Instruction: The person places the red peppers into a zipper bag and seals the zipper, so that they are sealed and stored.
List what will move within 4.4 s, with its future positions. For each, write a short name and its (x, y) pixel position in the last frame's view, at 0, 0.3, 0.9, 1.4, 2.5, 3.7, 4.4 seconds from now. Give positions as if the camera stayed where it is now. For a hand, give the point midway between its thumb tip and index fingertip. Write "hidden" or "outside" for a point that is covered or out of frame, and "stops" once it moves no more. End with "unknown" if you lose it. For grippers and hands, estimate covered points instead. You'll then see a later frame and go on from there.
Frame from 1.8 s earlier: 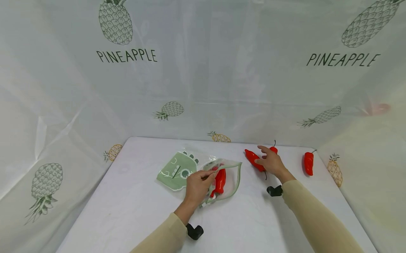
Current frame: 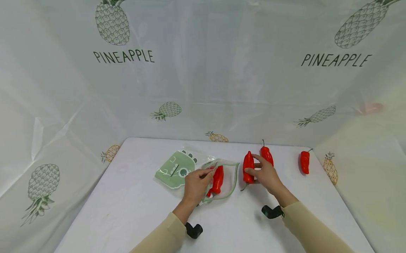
red pepper: (249, 168) (246, 172) (231, 184) (225, 178) (215, 180) stops
right hand: (251, 165) (248, 169) (231, 181) (228, 171) (218, 179) (230, 173) (242, 166)

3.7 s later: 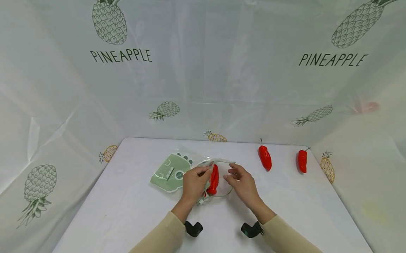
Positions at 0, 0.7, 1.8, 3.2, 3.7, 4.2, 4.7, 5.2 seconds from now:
red pepper: (265, 157) (265, 157) (265, 157) (263, 157) (262, 159) (261, 163) (259, 166) (255, 172)
right hand: (228, 172) (241, 165) (269, 149) (269, 151) (270, 153) (268, 156) (265, 159) (260, 164)

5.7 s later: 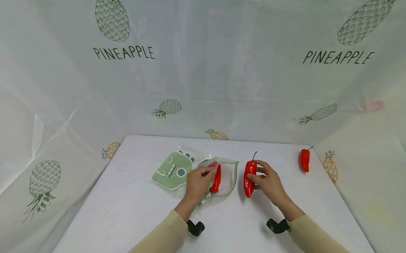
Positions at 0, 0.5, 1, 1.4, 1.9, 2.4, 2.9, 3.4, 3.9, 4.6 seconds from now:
red pepper: (249, 178) (238, 191) (229, 192) (222, 182) (218, 182) stops
right hand: (253, 170) (239, 183) (228, 184) (225, 173) (220, 174) (218, 174) (215, 177) (222, 175) (231, 172) (254, 165)

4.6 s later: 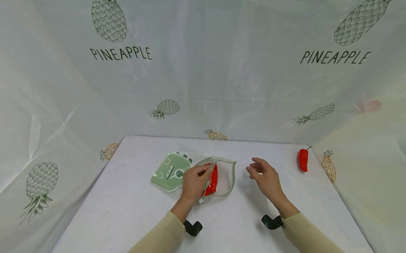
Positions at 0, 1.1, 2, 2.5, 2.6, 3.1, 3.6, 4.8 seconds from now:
red pepper: (303, 160) (303, 160) (303, 160) (303, 159) (303, 159) (296, 163) (290, 166) (273, 174)
right hand: (252, 165) (290, 151) (313, 150) (311, 153) (311, 154) (307, 157) (301, 160) (279, 167)

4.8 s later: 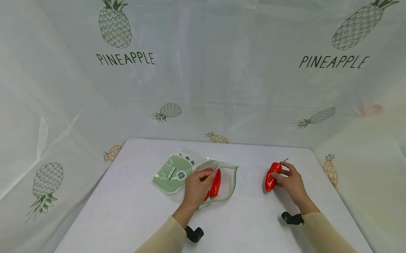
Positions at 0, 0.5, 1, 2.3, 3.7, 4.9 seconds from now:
red pepper: (273, 176) (261, 181) (254, 183) (230, 200) (217, 185) (213, 184)
right hand: (280, 170) (267, 173) (259, 176) (232, 191) (221, 178) (226, 178)

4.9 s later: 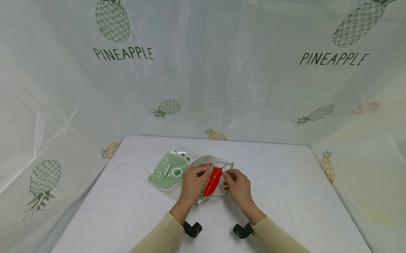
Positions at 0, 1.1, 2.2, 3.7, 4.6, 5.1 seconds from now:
clear zipper bag with green dinosaur print: (191, 174) (192, 174) (191, 174) (193, 175) (219, 164) (214, 166)
red pepper: (213, 181) (212, 183) (211, 186) (213, 188) (224, 188) (222, 186)
left hand: (213, 171) (212, 173) (212, 184) (192, 209) (197, 183) (186, 195)
right hand: (225, 175) (235, 166) (232, 171) (235, 173) (258, 196) (251, 193)

